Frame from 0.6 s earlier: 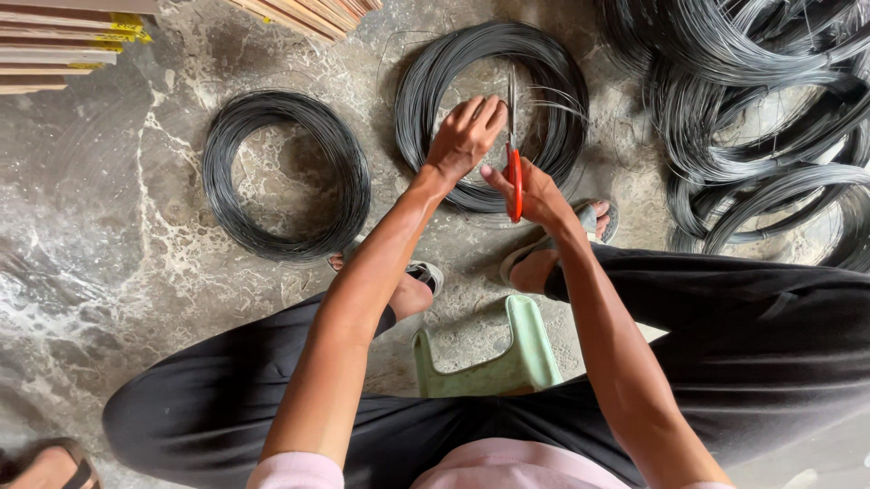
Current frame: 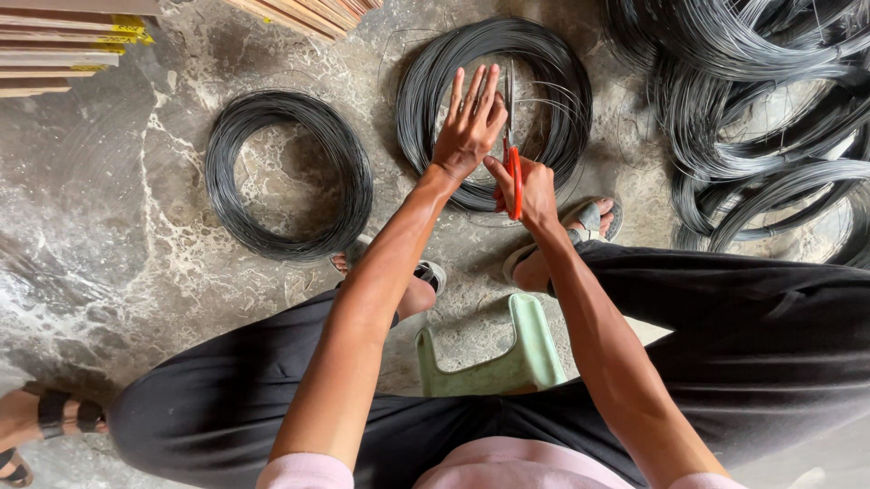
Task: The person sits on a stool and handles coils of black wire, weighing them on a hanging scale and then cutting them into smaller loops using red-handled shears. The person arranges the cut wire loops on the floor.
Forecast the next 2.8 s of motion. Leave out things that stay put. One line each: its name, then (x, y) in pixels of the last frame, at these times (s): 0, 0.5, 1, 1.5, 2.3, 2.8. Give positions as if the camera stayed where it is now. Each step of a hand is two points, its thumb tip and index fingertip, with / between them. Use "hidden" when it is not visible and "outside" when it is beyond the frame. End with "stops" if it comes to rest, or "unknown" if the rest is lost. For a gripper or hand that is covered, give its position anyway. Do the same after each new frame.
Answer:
red-handled shears: (511, 156) (509, 160) (592, 169) (646, 215) (655, 215) (633, 208)
left hand: (493, 101)/(499, 96) (475, 104)/(487, 77) (455, 89)/(465, 42) (553, 225)/(550, 217) (603, 199)/(598, 197) (636, 194)/(626, 180)
right hand: (485, 158)/(499, 187) (493, 175)/(508, 184) (580, 181)/(581, 190) (640, 221)/(657, 231) (643, 232)/(652, 226) (623, 224)/(633, 220)

